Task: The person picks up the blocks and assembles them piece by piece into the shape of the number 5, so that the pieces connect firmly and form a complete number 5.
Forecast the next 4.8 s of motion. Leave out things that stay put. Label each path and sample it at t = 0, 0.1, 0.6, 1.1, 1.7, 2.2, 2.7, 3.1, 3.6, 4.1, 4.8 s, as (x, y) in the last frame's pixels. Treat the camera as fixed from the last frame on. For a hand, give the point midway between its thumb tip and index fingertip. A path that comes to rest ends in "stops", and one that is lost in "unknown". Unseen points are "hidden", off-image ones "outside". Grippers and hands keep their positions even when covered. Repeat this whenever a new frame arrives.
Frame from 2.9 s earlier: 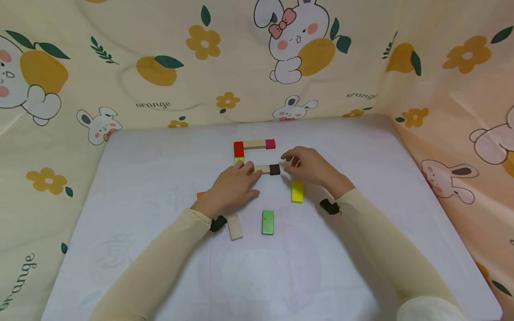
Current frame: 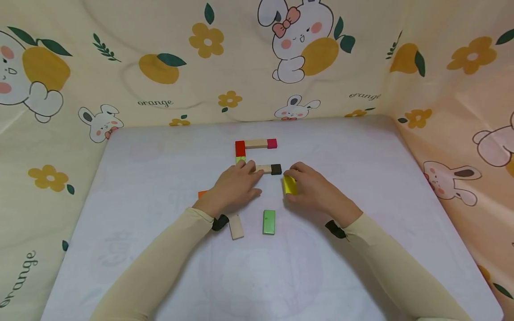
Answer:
yellow rectangular block: (289, 185) (288, 184) (281, 183) stops
right hand: (291, 186) (289, 185) (283, 184) (281, 185) (279, 183) (280, 183) (288, 173) (283, 174) stops

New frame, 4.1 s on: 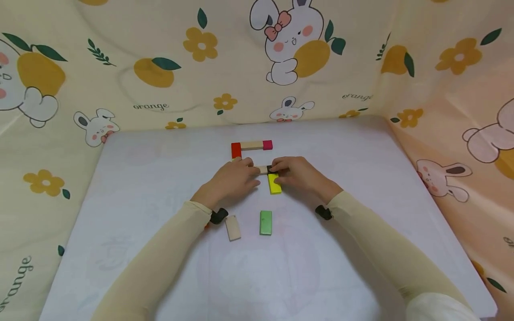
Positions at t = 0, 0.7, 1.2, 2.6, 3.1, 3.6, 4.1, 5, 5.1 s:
green rectangular block: (266, 223) (266, 223) (266, 223) (269, 211) (272, 204) stops
left hand: (264, 180) (265, 182) (264, 213) (273, 211) (275, 203) stops

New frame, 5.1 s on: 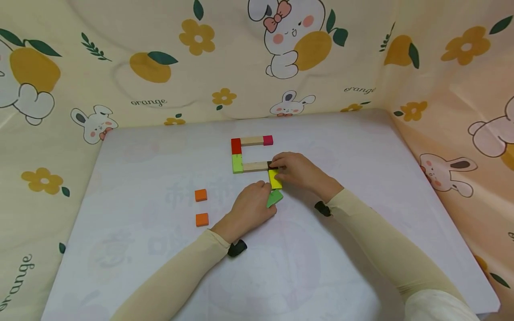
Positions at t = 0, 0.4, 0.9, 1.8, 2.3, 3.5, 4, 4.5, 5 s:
plain wooden rectangular block: (231, 224) (231, 224) (231, 224) (231, 224) (231, 224) (234, 220) (244, 211) (252, 208) (254, 207)
left hand: (276, 199) (276, 199) (276, 198) (261, 189) (236, 216) (236, 224) (246, 213) (254, 209) (256, 209)
right hand: (279, 172) (278, 173) (278, 173) (288, 180) (288, 199) (285, 203) stops

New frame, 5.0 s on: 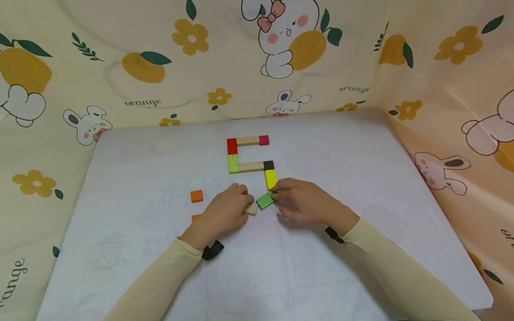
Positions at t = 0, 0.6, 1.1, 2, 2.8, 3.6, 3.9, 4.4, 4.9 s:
orange square block: (196, 218) (196, 218) (196, 218) (196, 218) (196, 218) (197, 221) (200, 220) (217, 205) (228, 197)
left hand: (252, 209) (254, 208) (255, 205) (266, 216) (207, 222) (202, 221) (207, 221) (224, 207) (236, 200)
right hand: (281, 203) (281, 203) (281, 203) (280, 200) (269, 217) stops

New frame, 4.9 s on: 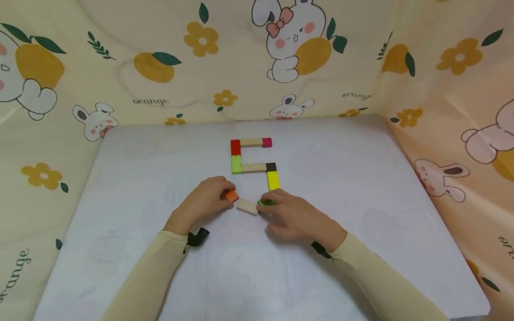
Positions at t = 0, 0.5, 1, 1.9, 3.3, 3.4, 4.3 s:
orange square block: hidden hidden hidden (200, 194) (226, 184) (229, 183) (233, 184)
left hand: (238, 200) (239, 199) (241, 198) (202, 193) (231, 183) (234, 183) (238, 183)

